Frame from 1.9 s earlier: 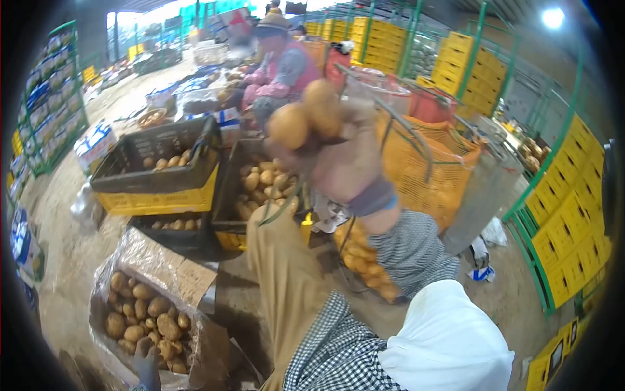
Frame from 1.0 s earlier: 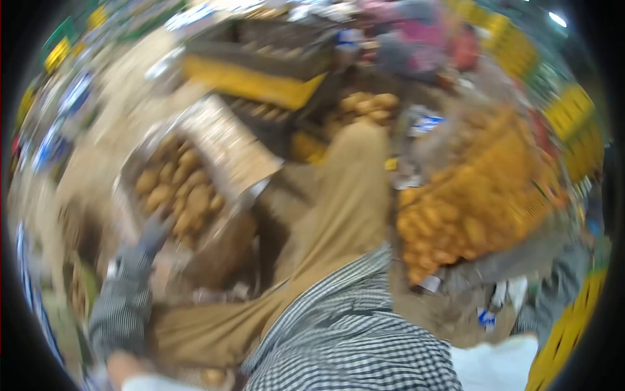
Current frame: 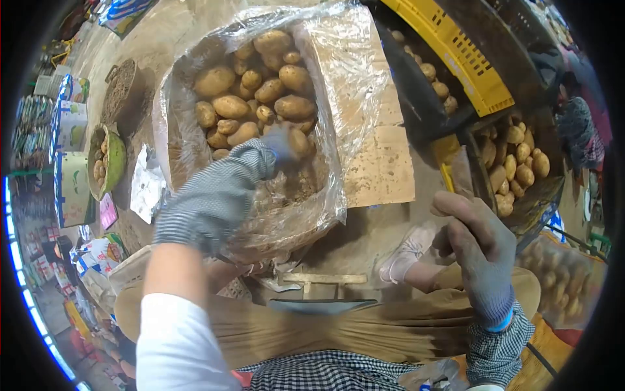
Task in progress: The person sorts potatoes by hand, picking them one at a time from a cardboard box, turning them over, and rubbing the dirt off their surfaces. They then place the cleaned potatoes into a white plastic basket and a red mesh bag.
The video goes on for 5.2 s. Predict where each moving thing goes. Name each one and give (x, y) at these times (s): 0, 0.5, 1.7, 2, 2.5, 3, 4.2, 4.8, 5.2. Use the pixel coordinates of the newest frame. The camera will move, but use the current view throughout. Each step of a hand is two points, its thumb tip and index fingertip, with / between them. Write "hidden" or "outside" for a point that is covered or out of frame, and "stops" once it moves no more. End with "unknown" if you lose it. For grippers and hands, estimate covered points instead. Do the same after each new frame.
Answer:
small scraping knife: (461, 176) (460, 183) hidden hidden (557, 138) (515, 135) hidden hidden hidden
oblong muddy potato: (296, 144) (278, 192) stops
small yellow potato: (296, 163) (305, 150) hidden hidden hidden hidden hidden hidden hidden
medium tan potato: (245, 156) (245, 156) hidden hidden (244, 157) hidden (327, 228) (351, 249) (361, 263)
round yellow potato: hidden hidden hidden hidden hidden hidden (292, 313) (296, 318) (313, 336)
left hand: (300, 157)/(289, 127) (309, 160)/(303, 141) (229, 203)/(232, 164) (240, 226)/(242, 182) (229, 183)/(223, 154) (274, 126)/(259, 110) (299, 346)/(314, 282) (300, 333)/(306, 308) (315, 365)/(328, 324)

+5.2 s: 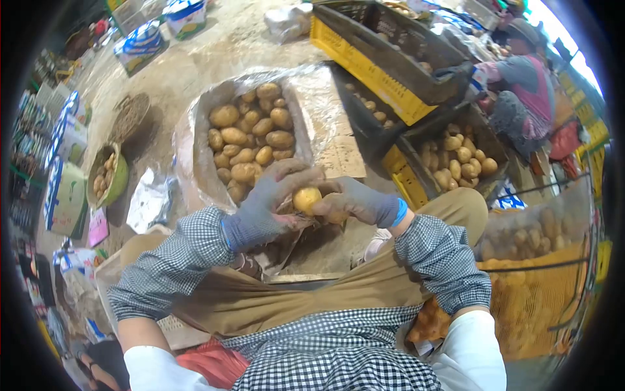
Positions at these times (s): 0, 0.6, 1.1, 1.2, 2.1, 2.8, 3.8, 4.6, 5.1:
small scraping knife: hidden hidden (588, 241) (574, 227) (352, 119) (339, 140) (360, 127) (392, 113) (430, 98)
small tan potato: hidden hidden hidden hidden (231, 149) (320, 155) (345, 138) hidden hidden
oval speckled potato: hidden hidden hidden hidden (244, 154) (244, 154) (244, 154) (264, 157) (291, 162)
left hand: (312, 230)/(316, 172) (265, 236)/(279, 230) (267, 228)/(283, 201) (268, 228)/(278, 201) (236, 156)/(224, 149) (320, 171)/(323, 138) (231, 151)/(215, 138) (259, 175)/(261, 173) (265, 154)/(299, 156)

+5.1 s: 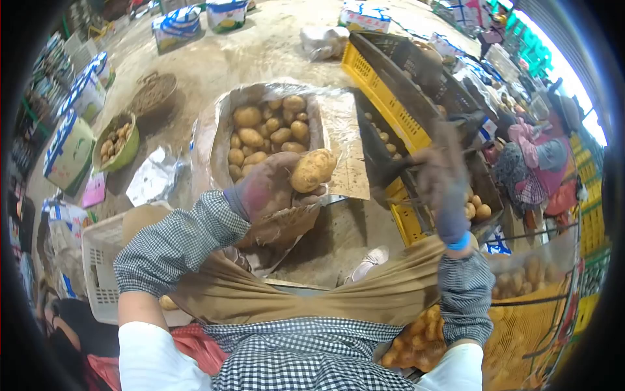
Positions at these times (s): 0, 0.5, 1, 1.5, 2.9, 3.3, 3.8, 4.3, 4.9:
small scraping knife: (444, 137) (326, 162) hidden hidden hidden (380, 150) (376, 146) (360, 151) (338, 157)
oval speckled potato: (313, 170) (309, 183) (348, 165) (557, 345) hidden hidden hidden hidden hidden
large long golden potato: (251, 138) (251, 138) (251, 138) (251, 138) (251, 138) (251, 137) (267, 138) (312, 177) (310, 190)
left hand: (296, 157)/(324, 165) (304, 180)/(312, 165) (331, 198)/(323, 150) (297, 184)/(291, 158) (244, 168)/(242, 161) (258, 134)/(251, 139) (265, 135)/(269, 140) (301, 192)/(310, 180) (314, 203)/(307, 183)
right hand: (435, 155)/(440, 124) (329, 180)/(324, 157) (366, 168)/(354, 163) (582, 281)/(583, 274) (395, 154)/(386, 149) (382, 153)/(376, 160) (370, 162)/(370, 157) (346, 165)/(339, 155) (332, 173)/(334, 174)

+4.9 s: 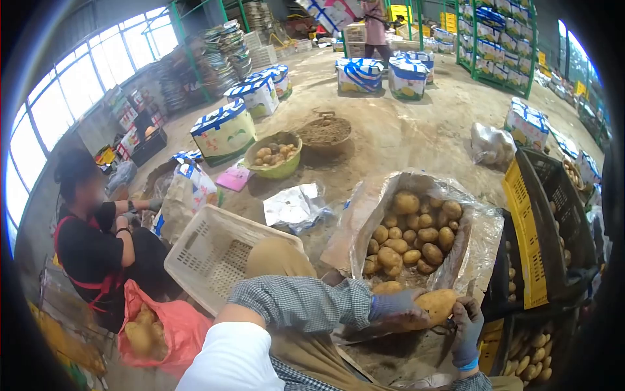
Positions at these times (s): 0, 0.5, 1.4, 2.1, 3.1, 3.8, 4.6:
small scraping knife: (470, 290) hidden hidden hidden (484, 290) (490, 291) (482, 293)
large long golden potato: (433, 308) (441, 302) (447, 291) (442, 286) (450, 298) (449, 303) (443, 308)
left hand: (429, 320)/(432, 297) (429, 322)/(443, 283) (438, 309)/(446, 264) (433, 294)/(435, 267) (440, 301)/(443, 269) (435, 295)/(442, 277) (435, 296)/(439, 285)
right hand: (458, 303)/(458, 304) (453, 307)/(445, 298) (462, 312)/(465, 284) (461, 313)/(467, 290) (445, 325)/(471, 291) (449, 328)/(475, 294) (439, 331)/(468, 298)

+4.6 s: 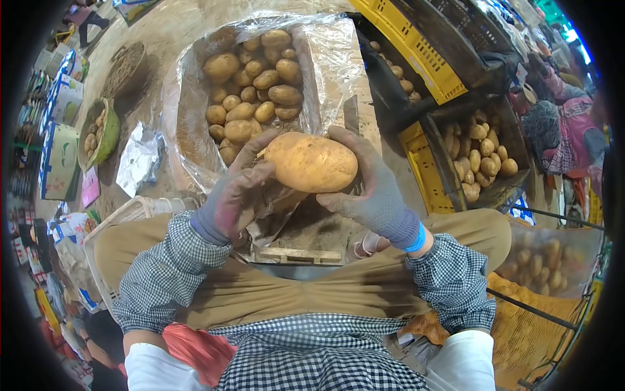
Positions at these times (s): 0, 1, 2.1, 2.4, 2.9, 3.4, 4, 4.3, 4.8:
small scraping knife: (352, 115) hidden (301, 136) (297, 143) (298, 143) (296, 150) (287, 168) (283, 163) (281, 161)
large long golden potato: (310, 162) (483, 10) (461, 31) (461, 31) (461, 31) (461, 31) (461, 31) (461, 31) hidden
large dirt-crusted potato: (239, 130) (232, 133) (276, 165) (289, 172) (284, 171) (280, 173) (280, 178) (286, 180) (278, 177)
left hand: (270, 163)/(278, 137) (233, 158)/(238, 139) (252, 156)/(282, 147) (270, 146)/(298, 147) (263, 148)/(293, 146) (257, 151)/(289, 149) (258, 156)/(291, 152) (263, 153)/(296, 153) (255, 154)/(285, 160)
right hand: (319, 202)/(334, 132) (507, 33)/(487, 18) (325, 163)/(313, 129) (318, 163)/(307, 139) (311, 165)/(304, 137) (313, 179)/(306, 151) (310, 187)/(302, 156) (310, 178)/(300, 151) (301, 184)/(292, 157)

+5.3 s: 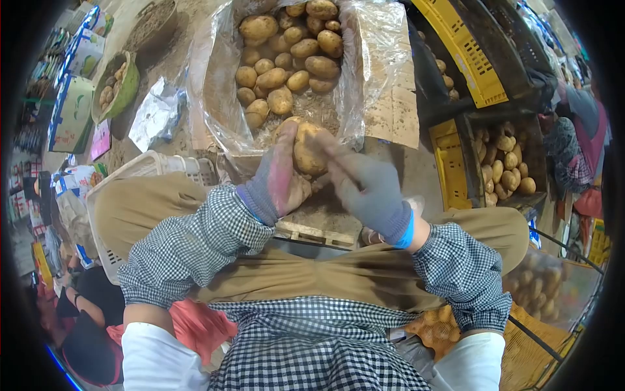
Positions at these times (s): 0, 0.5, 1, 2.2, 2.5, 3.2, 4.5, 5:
small scraping knife: (312, 142) (328, 129) (334, 126) (342, 121) (322, 140) (338, 124) (297, 173) (331, 134)
left hand: (289, 121)/(320, 125) (291, 120)/(323, 128) (291, 119)/(328, 130) (297, 127)/(336, 139) (297, 125)/(335, 137) (301, 121)/(338, 134) (290, 132)/(321, 140) (296, 132)/(341, 151)
right hand: (338, 165)/(330, 138) (341, 162)/(337, 121) (349, 159)/(343, 124) (351, 155)/(343, 122) (340, 165)/(334, 135) (341, 167)/(331, 135) (334, 189)/(316, 166) (353, 166)/(349, 130)

